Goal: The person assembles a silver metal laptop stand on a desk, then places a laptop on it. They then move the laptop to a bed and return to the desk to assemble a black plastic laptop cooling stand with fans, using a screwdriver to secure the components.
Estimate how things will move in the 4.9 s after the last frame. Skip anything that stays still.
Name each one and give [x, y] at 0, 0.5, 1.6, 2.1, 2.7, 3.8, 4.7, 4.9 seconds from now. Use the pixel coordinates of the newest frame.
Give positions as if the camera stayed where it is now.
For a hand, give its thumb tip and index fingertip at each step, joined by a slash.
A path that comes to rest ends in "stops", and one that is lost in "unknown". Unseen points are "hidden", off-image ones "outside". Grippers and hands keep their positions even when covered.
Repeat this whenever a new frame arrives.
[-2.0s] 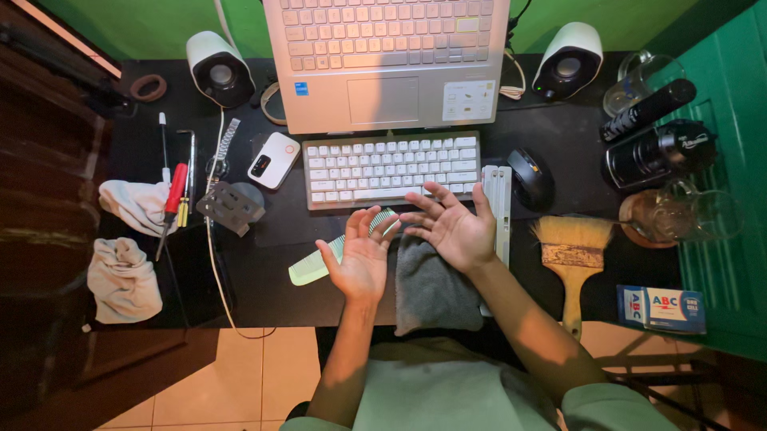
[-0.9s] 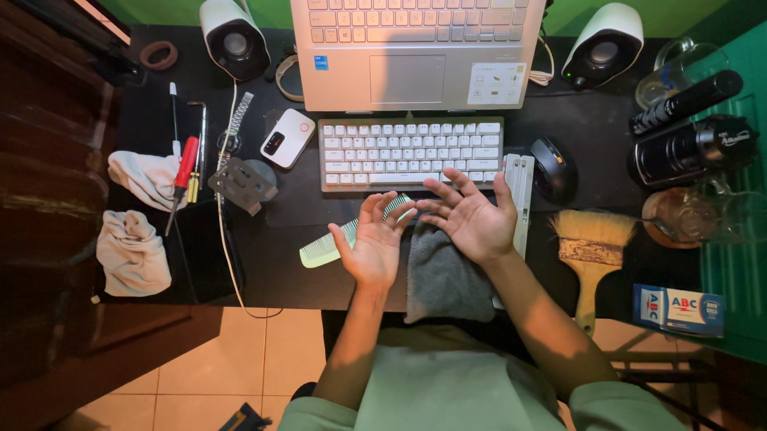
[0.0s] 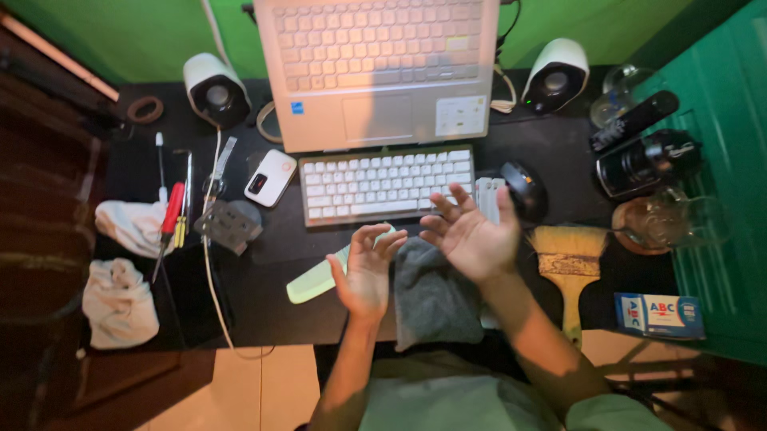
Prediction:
black USB cable: [508, 26] [508, 26] outside outside outside outside [577, 85] [520, 67]
left hand: [326, 255]/[375, 227] [485, 114]/[487, 88] [516, 38]/outside [509, 33]/[505, 28] [508, 34]/[501, 32] [506, 36]/[503, 30] [478, 44]/[475, 26] [435, 73]/[422, 57]
right hand: [506, 187]/[454, 186] [582, 51]/[550, 52] outside outside outside outside [587, 73]/[567, 82] [595, 106]/[553, 90]

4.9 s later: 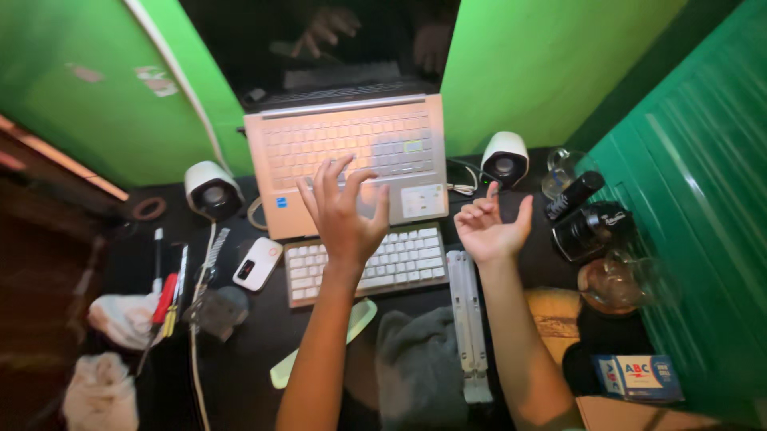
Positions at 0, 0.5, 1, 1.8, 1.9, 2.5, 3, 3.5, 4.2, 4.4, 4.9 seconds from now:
black computer mouse: [484, 251] [484, 251] [484, 251] [484, 251] [484, 251] [484, 251] [484, 251] [484, 251] [493, 248] [511, 250] [576, 279]
black audio jack cable: [240, 129] [240, 129] [240, 129] [229, 128] [229, 127] [218, 166] [244, 213] hidden hidden hidden hidden
left hand: [385, 189]/[374, 179] [269, 230]/[262, 223] [205, 145]/[192, 129] [220, 136]/[215, 125] [220, 135]/[215, 127] [213, 171]/[209, 164] [243, 217]/[233, 217] [283, 190]/[280, 188] [487, 320]/[455, 279] [491, 326]/[460, 282] [492, 320]/[469, 282]
right hand: [532, 196]/[495, 186] [458, 192]/[431, 200] [223, 161]/[218, 123] [223, 149]/[220, 115] [222, 148]/[220, 114] [234, 156]/[226, 124] [360, 143]/[361, 121] [443, 168]/[447, 163] [486, 269]/[507, 227] [503, 272]/[529, 229] [558, 296]/[596, 257]

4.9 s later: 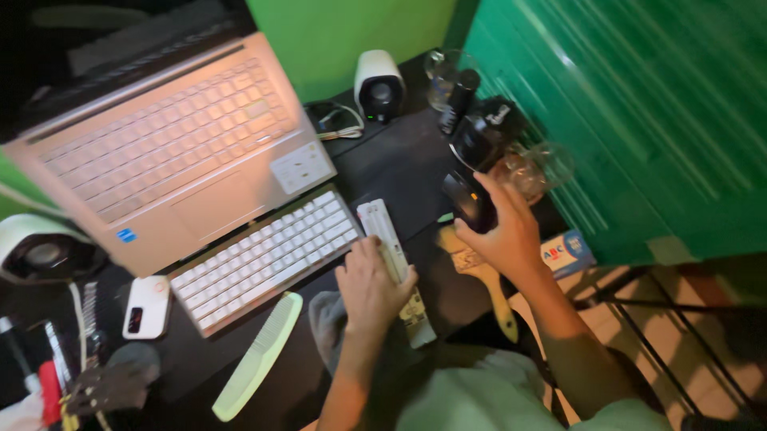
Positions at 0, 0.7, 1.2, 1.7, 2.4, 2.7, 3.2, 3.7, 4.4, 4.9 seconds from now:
silver folding laptop stand: [397, 268] [411, 258] [416, 238] [407, 233] [412, 247] [415, 251] [412, 254] [422, 270] [423, 284] [412, 275]
black computer mouse: [469, 200] [500, 223] [490, 230] stops
left hand: [412, 268]/[378, 241] [428, 265]/[394, 209] [432, 234]/[407, 188] [359, 217]/[367, 211] [346, 225]/[363, 237] [362, 233]/[356, 241] [381, 229]/[384, 244] [351, 224]/[364, 244] [354, 236]/[378, 212] [336, 234]/[357, 207]
right hand: [459, 221]/[478, 172] [487, 247]/[511, 192] [431, 229]/[430, 215] [444, 197]/[444, 184] [438, 200]/[449, 196] [445, 202]/[446, 193] [447, 219]/[450, 200] [427, 250]/[439, 246] [433, 309]/[415, 310] [407, 262]/[392, 257]

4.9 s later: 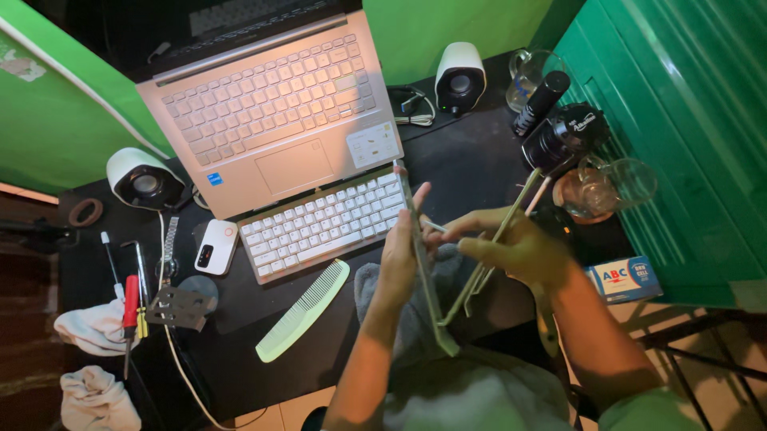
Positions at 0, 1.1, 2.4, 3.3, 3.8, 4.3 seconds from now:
right hand: [467, 250]/[451, 241] [442, 263]/[430, 245] [449, 260]/[434, 246] [458, 256]/[442, 245] [449, 253]/[435, 241] [533, 216]/[560, 201]

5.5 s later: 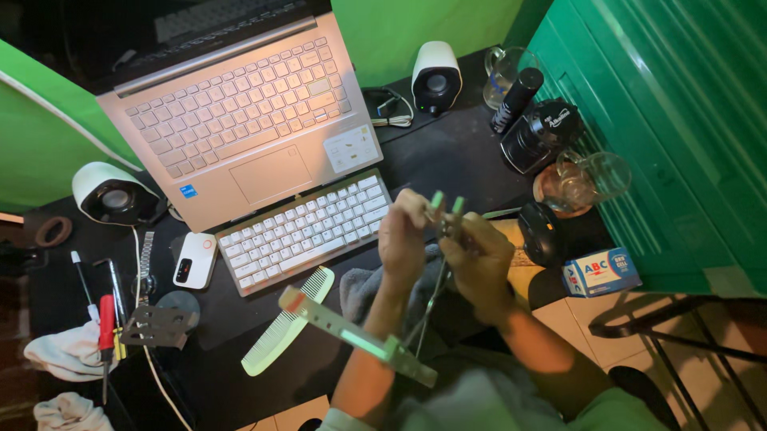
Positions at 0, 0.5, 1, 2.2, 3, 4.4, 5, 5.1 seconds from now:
silver folding laptop stand: [422, 305] [418, 306] [432, 297] [432, 304] [442, 309] [434, 312] [419, 307] [415, 304]
left hand: [400, 209]/[425, 211] [384, 195]/[394, 178] [390, 201]/[395, 180] [396, 209]/[405, 188] [452, 244]/[455, 220] [411, 230]/[418, 206] [363, 216]/[369, 190] [359, 216]/[368, 192]
right hand: [442, 236]/[444, 218] [457, 236]/[463, 242] [459, 249]/[448, 241] [463, 264]/[454, 254] [471, 239]/[464, 237] [443, 260]/[453, 249] [425, 241]/[433, 232] [428, 235]/[435, 224]

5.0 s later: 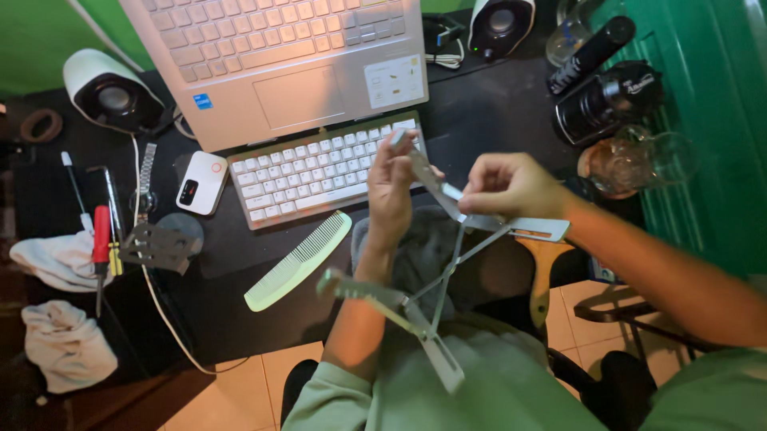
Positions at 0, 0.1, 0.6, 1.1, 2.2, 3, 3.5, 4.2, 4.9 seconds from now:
silver folding laptop stand: [447, 271] [445, 267] [449, 262] [448, 260] [473, 227] [488, 204] [510, 149] [514, 133] [513, 114]
left hand: [405, 161]/[414, 133] [400, 160]/[411, 135] [413, 161]/[424, 136] [423, 156]/[440, 137] [321, 210]/[371, 165] [466, 209]/[416, 141] [481, 124]/[450, 91] [490, 104]/[479, 87] [488, 90]/[467, 67]
right hand: [467, 202]/[477, 193] [476, 195]/[485, 185] [463, 188]/[460, 184] [462, 184]/[463, 178] [614, 180]/[524, 150] [639, 177]/[557, 136] [620, 116]/[566, 103] [610, 100]/[564, 103] [583, 97]/[560, 111]

